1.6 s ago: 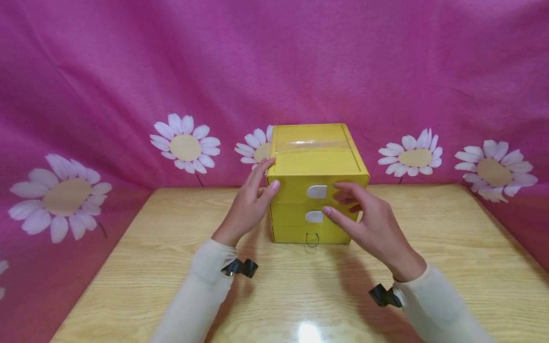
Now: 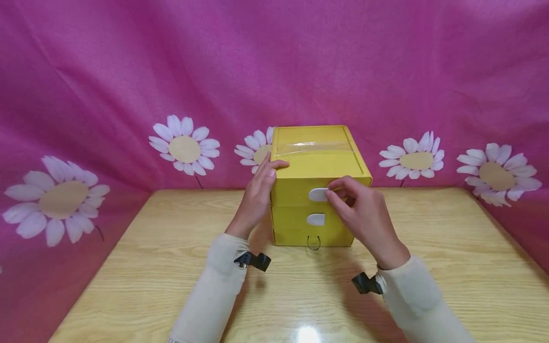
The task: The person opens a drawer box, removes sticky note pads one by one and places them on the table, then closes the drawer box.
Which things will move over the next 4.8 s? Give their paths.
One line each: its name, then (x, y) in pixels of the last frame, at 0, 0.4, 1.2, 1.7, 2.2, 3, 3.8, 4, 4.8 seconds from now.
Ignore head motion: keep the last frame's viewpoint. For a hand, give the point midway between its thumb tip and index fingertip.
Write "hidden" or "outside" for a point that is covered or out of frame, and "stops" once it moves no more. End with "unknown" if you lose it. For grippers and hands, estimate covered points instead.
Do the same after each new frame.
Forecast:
yellow plastic drawer with white handle: (320, 191) (320, 192) (321, 192) (320, 195) (321, 197) (321, 200) (321, 202) (321, 203) (322, 207)
right hand: (328, 192) (328, 191) (329, 194) (330, 197) (331, 200) (331, 205) (332, 209) (332, 210) (334, 218)

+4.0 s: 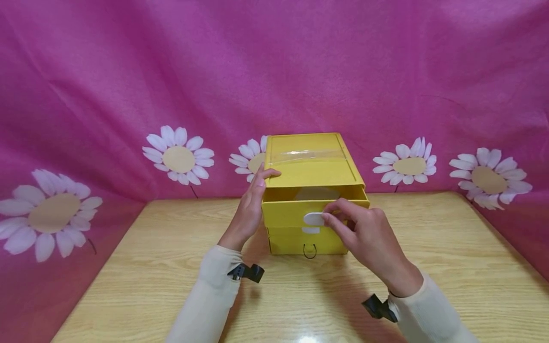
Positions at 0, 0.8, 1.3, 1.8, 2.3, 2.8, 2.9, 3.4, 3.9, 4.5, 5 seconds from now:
yellow plastic drawer with white handle: (314, 210) (315, 214) (316, 217) (318, 221) (318, 223) (319, 226) (320, 226) (321, 228) (321, 231) (322, 235) (322, 236)
right hand: (325, 217) (327, 225) (328, 231) (331, 237) (331, 241) (332, 246) (332, 248) (333, 253) (335, 259) (333, 265) (334, 273)

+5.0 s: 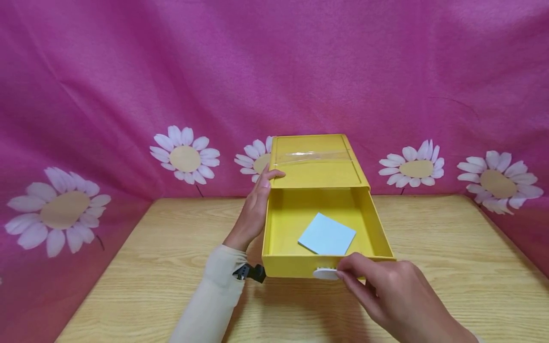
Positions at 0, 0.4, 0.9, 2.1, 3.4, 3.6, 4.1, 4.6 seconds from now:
right hand: (338, 276) (338, 280) (338, 285) (351, 280) (332, 237) (328, 238) (324, 249) (322, 250)

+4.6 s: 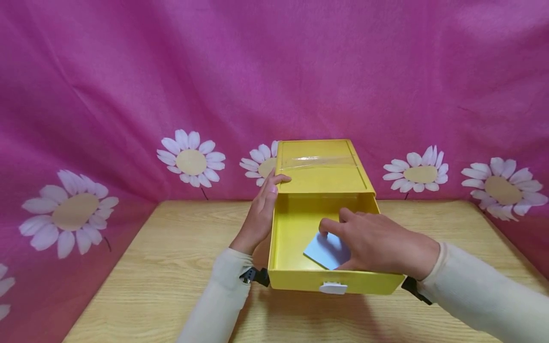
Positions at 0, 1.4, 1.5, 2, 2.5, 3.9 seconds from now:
light blue sticky note pad: (331, 248) (331, 242) (331, 241) (332, 236) (339, 227) (392, 218)
right hand: (327, 254) (328, 248) (328, 247) (330, 239) (337, 230) (386, 220)

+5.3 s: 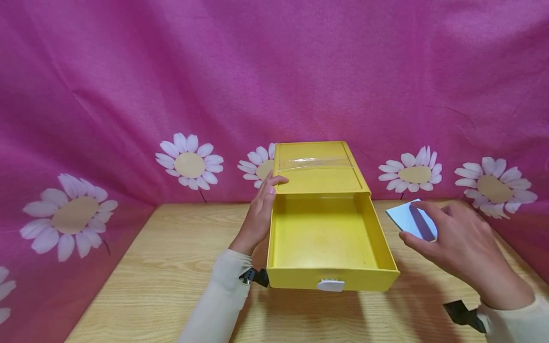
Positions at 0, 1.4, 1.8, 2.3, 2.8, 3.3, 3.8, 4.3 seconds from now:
light blue sticky note pad: (413, 221) (420, 235) (422, 236) (423, 239) (421, 243) (423, 245) (425, 247) (425, 250)
right hand: (407, 217) (410, 233) (413, 234) (415, 235) (415, 239) (420, 242) (422, 247) (420, 252)

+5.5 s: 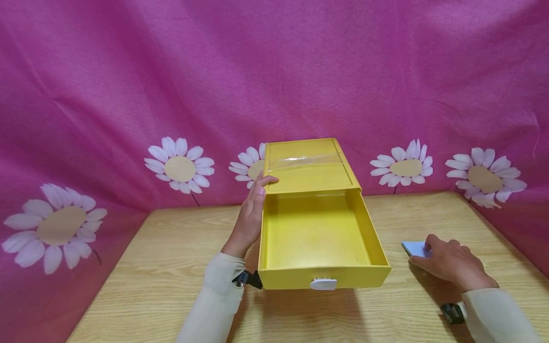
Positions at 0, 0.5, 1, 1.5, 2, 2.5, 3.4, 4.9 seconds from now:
right hand: (416, 252) (416, 253) (416, 253) (416, 253) (415, 248) (405, 236) (391, 232) (383, 281)

